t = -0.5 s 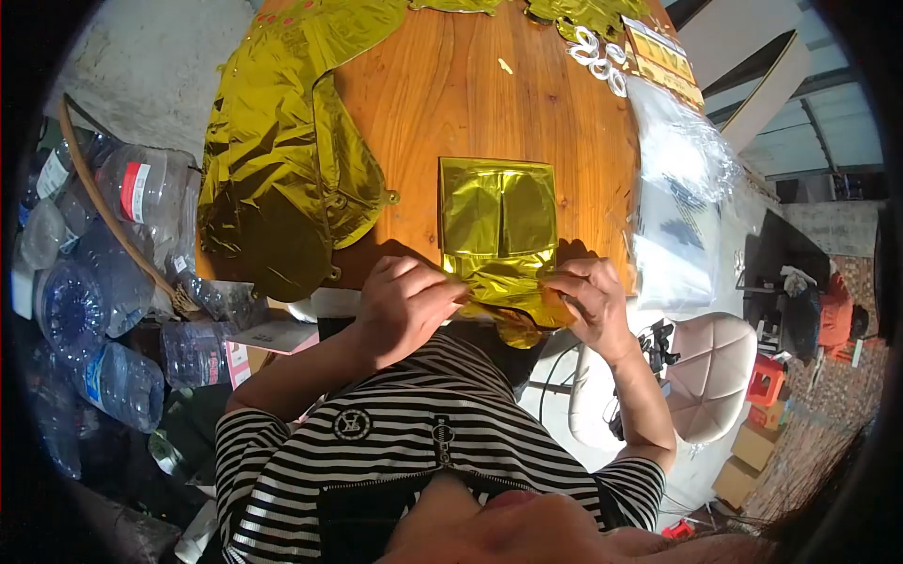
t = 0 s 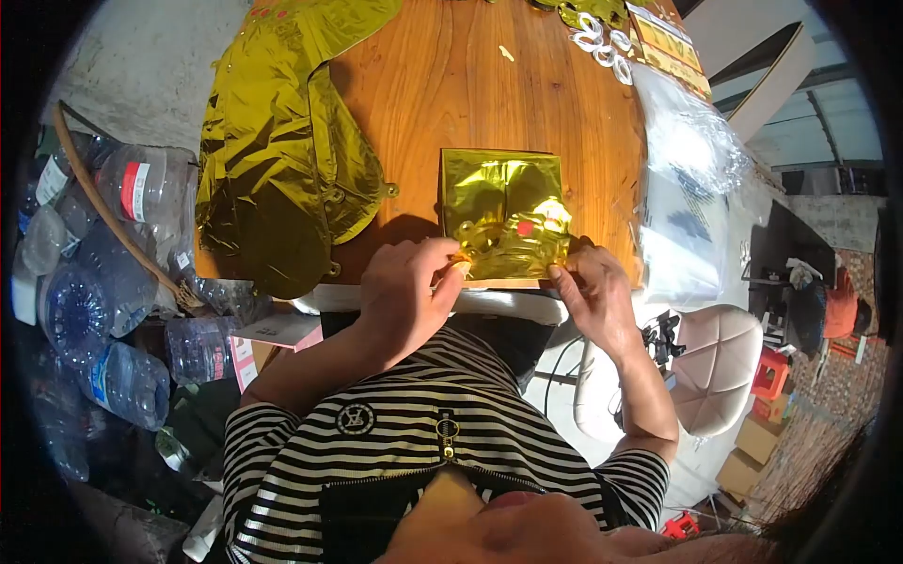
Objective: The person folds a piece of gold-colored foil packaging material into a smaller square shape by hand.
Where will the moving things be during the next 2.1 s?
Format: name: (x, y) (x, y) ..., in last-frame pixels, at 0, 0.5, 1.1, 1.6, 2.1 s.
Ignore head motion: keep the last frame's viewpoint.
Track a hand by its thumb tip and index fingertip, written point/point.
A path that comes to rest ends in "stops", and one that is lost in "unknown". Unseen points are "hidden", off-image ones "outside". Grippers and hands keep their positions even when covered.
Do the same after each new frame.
folded gold foil balloon: (504, 219) (502, 216) (503, 209) (503, 223) (504, 238)
left hand: (457, 270)/(454, 250) (466, 268)/(454, 222) (507, 315)/(529, 248) (451, 295)/(446, 217) (444, 297)/(479, 256)
right hand: (553, 276)/(563, 274) (551, 255)/(563, 265) (551, 248)/(565, 264) (551, 285)/(564, 275) (555, 300)/(548, 280)

